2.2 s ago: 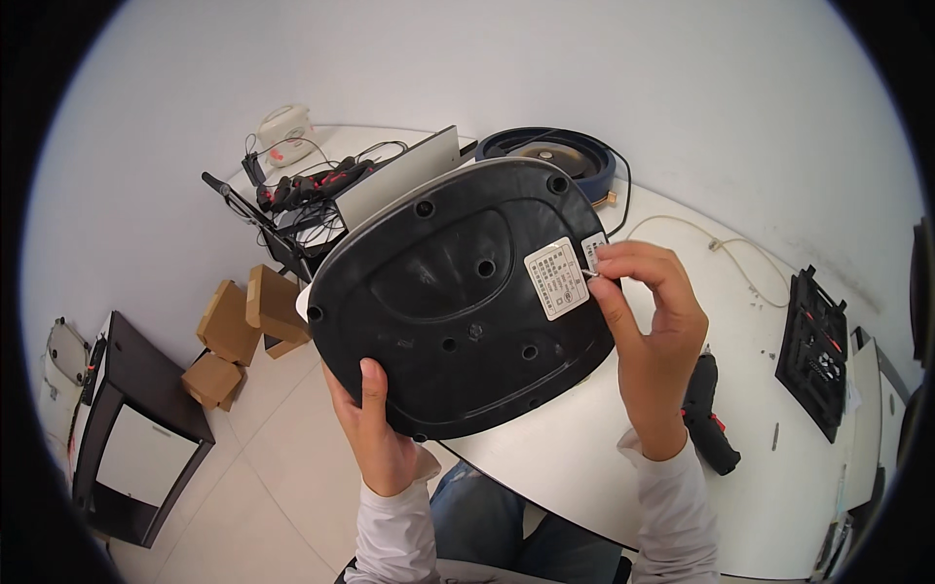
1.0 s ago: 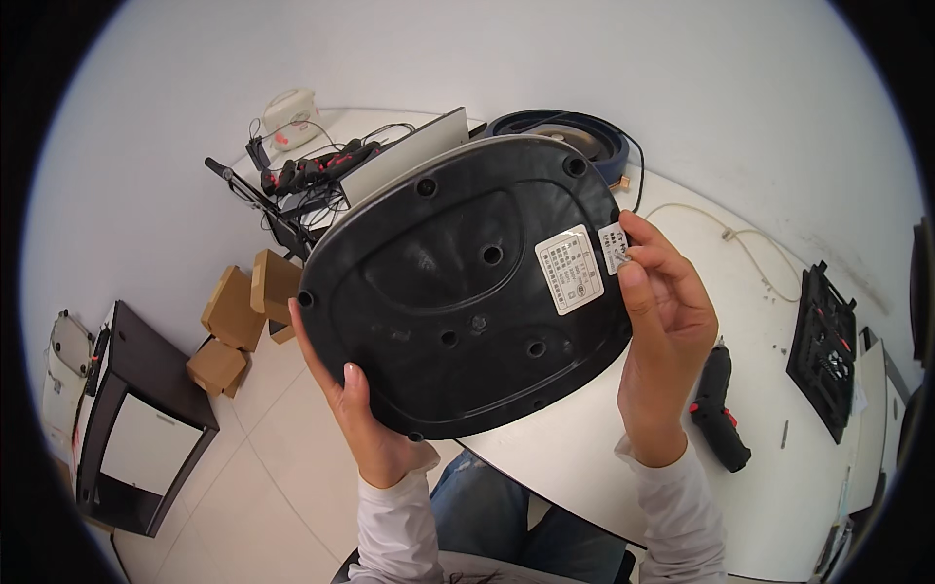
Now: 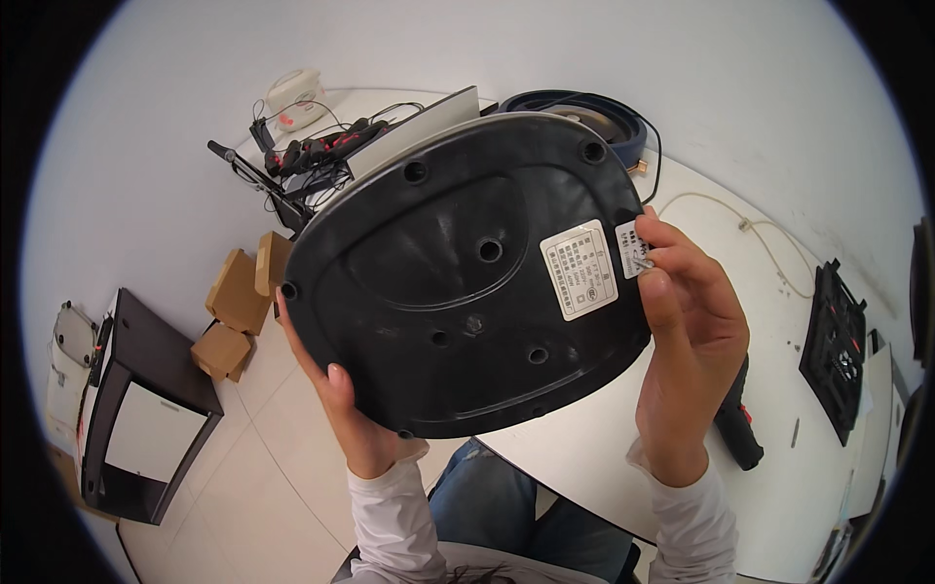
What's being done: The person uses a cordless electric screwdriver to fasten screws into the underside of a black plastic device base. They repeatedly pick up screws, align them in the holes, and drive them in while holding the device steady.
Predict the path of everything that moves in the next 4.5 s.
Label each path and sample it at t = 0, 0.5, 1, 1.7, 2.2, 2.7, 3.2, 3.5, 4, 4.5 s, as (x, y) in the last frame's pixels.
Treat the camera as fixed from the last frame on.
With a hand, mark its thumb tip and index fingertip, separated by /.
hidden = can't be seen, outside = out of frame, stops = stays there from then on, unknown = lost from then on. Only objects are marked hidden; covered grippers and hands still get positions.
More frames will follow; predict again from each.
white desk fan body with black base: (465, 277) (474, 281) (489, 277) (491, 265) (516, 260) (541, 267) (534, 265) (528, 265) (522, 265) (517, 264)
small silver screw: (644, 263) (656, 249) (669, 239) (667, 240) (569, 306) (558, 310) hidden hidden hidden hidden
left hand: (332, 367)/(289, 295) (377, 372)/(296, 292) (415, 369)/(303, 284) unknown
right hand: (640, 280)/(648, 254) (658, 266)/(661, 238) (675, 252)/(673, 228) (672, 251)/(670, 227) (572, 323)/(597, 312) (568, 334)/(582, 317) (566, 335)/(575, 318) (552, 338)/(564, 327) (549, 337)/(560, 327) (542, 352)/(543, 324)

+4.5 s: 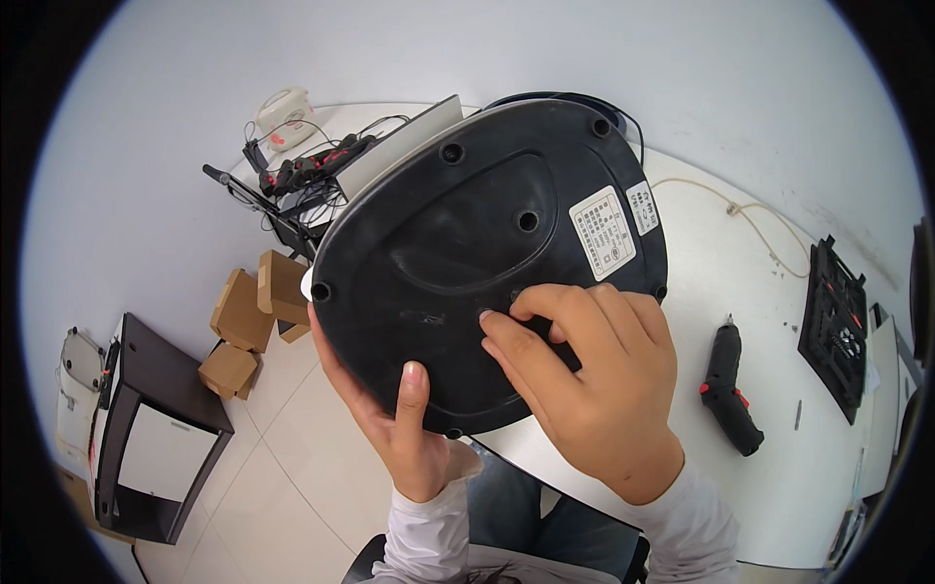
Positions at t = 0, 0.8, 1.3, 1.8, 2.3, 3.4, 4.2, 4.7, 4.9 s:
white desk fan body with black base: (484, 264) (461, 292) (460, 300) (472, 313) (484, 326) (547, 349) (552, 351) stops
black and red cordless screwdriver: (722, 388) (725, 373) (772, 437) (654, 436) (654, 444) (636, 474) (645, 473) stops
small silver screw: hidden (481, 308) (482, 327) hidden hidden hidden hidden hidden hidden
right hand: (512, 346)/(506, 319) (719, 418)/(740, 360) (736, 511)/(756, 438) (585, 524)/(663, 422) (593, 524)/(661, 431) (583, 526)/(648, 465) (589, 523)/(654, 464) stops

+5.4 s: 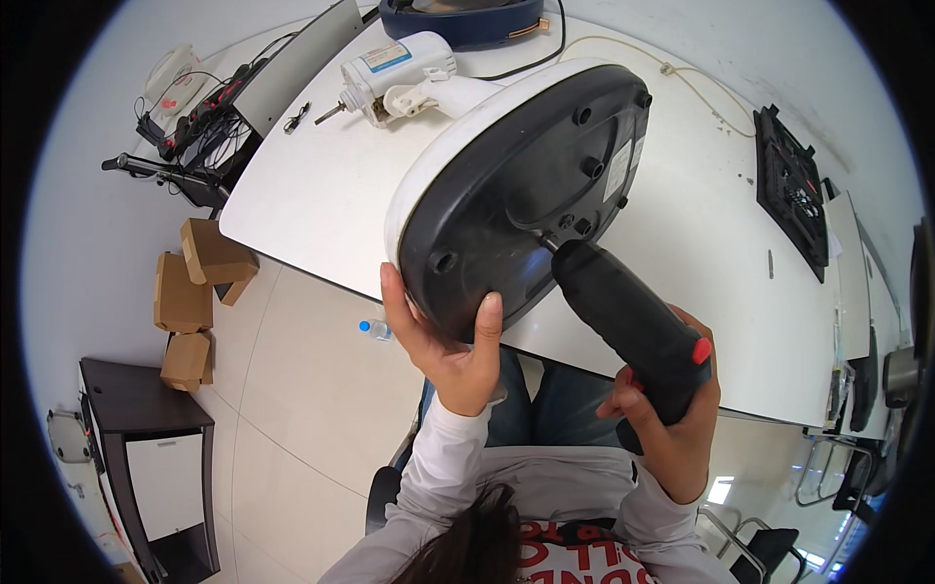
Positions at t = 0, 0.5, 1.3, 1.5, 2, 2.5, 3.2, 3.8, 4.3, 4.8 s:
white desk fan body with black base: (516, 197) (517, 197) (521, 195) (518, 194) (521, 197) (503, 197) (471, 212) (461, 225) (505, 206) (496, 205)
black and red cordless screwdriver: (638, 330) (638, 330) (635, 328) (632, 328) (697, 343) (708, 269) (698, 190) stops
small silver screw: hidden hidden hidden hidden hidden hidden (740, 139) hidden hidden (502, 340)
left hand: (500, 299)/(368, 263) (502, 302)/(368, 264) (499, 301)/(373, 267) (494, 297)/(369, 268) (494, 296)/(364, 271) (484, 329)/(373, 316) (476, 344)/(361, 344) (482, 333)/(375, 336) (500, 345)/(394, 333) (483, 339)/(396, 301)
right hand: (611, 388)/(653, 314) (612, 387)/(653, 311) (613, 388)/(651, 313) (608, 387)/(650, 311) (709, 397)/(704, 325) (701, 301)/(729, 250) (734, 136)/(736, 126) (756, 97)/(754, 97) (796, 237)/(795, 207) (516, 348)/(515, 336)

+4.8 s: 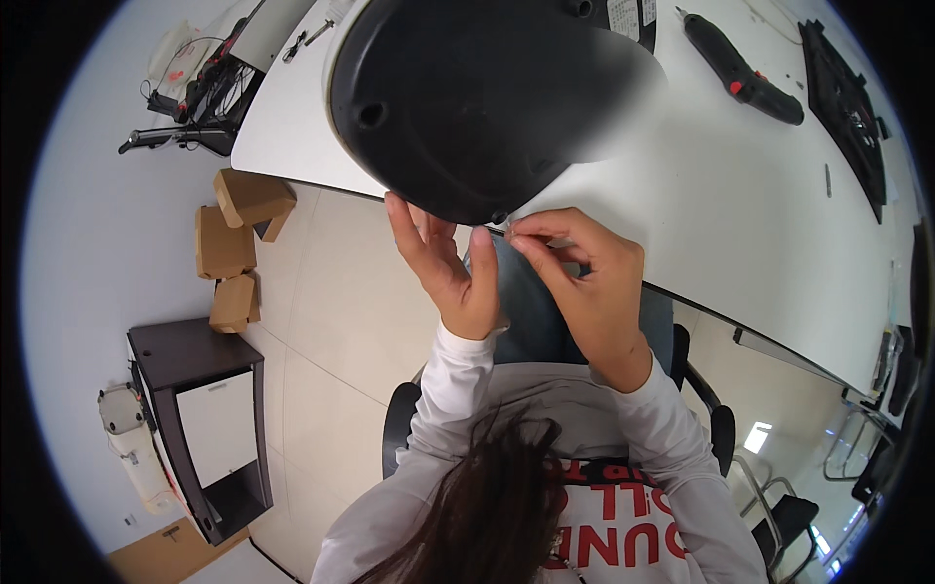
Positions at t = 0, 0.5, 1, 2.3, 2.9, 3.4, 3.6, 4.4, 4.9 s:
white desk fan body with black base: (482, 76) (459, 40) outside outside outside outside outside outside outside
black and red cordless screwdriver: (735, 74) (735, 74) (735, 74) (731, 74) (714, 184) (659, 181) (647, 194) (619, 329) (617, 328)
small silver screw: (507, 231) (493, 190) hidden (235, 170) (288, 137) (339, 135) hidden hidden hidden
left hand: (484, 230)/(377, 192) (453, 187)/(336, 155) (325, 101)/(278, 64) (191, 162)/(167, 139) (260, 127)/(220, 96) (296, 127)/(258, 99) (309, 133)/(272, 95) (404, 174)/(372, 125) (417, 184)/(370, 143)
right hand: (523, 240)/(522, 225) (505, 194)/(509, 183) (421, 139)/(394, 90) (768, 116)/(750, 71) (726, 347)/(715, 205) (659, 360)/(658, 209) (644, 368)/(663, 236) (554, 421)/(603, 346) (563, 431)/(622, 360)

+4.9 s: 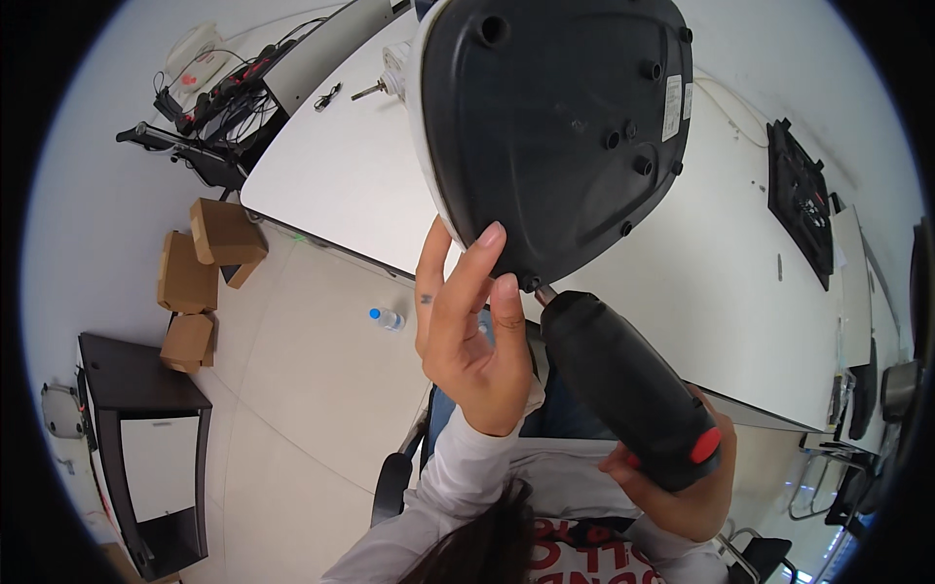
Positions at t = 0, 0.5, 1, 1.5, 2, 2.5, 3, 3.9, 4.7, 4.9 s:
white desk fan body with black base: (555, 124) (559, 132) (548, 135) (545, 127) (555, 122) (541, 125) (556, 145) (528, 145) (542, 131) (527, 108)
black and red cordless screwdriver: (633, 394) (641, 392) (627, 395) (607, 402) (620, 394) (579, 406) (549, 430) (582, 417) (576, 413) (582, 402)
left hand: (501, 276)/(474, 234) (504, 279)/(467, 236) (492, 276)/(459, 229) (483, 262)/(413, 209) (490, 267)/(411, 204) (463, 267)/(360, 209) (517, 272)/(392, 203) (474, 275)/(371, 225) (494, 282)/(351, 216) (492, 220)/(346, 189)
right hand: (604, 471)/(636, 417) (617, 465)/(646, 417) (604, 473)/(638, 409) (576, 507)/(625, 409) (587, 499)/(615, 402) (553, 511)/(593, 410) (546, 481)/(586, 436) (569, 527)/(610, 419) (543, 526)/(602, 415) (552, 537)/(597, 410)

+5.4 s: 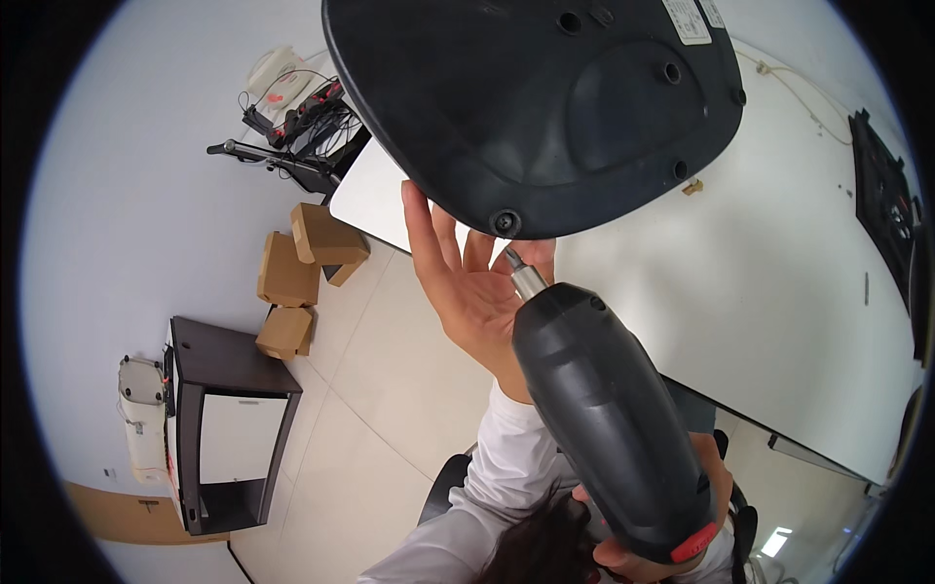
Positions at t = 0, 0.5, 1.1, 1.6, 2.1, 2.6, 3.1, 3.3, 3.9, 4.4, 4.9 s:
white desk fan body with black base: (536, 58) (527, 55) (521, 44) (518, 48) (541, 58) (573, 89) (548, 143) (551, 134) (559, 145) stops
black and red cordless screwdriver: (617, 426) (703, 369) (769, 314) (749, 324) (759, 343) (752, 361) (725, 393) (729, 393) (715, 395) (701, 408) (703, 406)
small silver screw: (504, 223) (541, 203) hidden hidden hidden hidden hidden hidden hidden hidden hidden
left hand: (550, 226)/(393, 185) (573, 228)/(431, 171) (589, 214)/(445, 151) (591, 217)/(453, 160) (598, 228)/(476, 173) (622, 268)/(490, 213) (622, 289)/(490, 228) (627, 288)/(488, 226) (635, 291)/(497, 237) (629, 294)/(496, 243) (636, 297)/(500, 245)
right hand: (576, 551)/(646, 427) (691, 517)/(688, 384) (745, 507)/(789, 328) (716, 522)/(783, 320) (715, 515)/(792, 377) (723, 498)/(780, 363) (679, 534)/(737, 418) (678, 531)/(749, 399) (652, 526)/(737, 411) (644, 524)/(725, 414) (649, 524)/(727, 410)

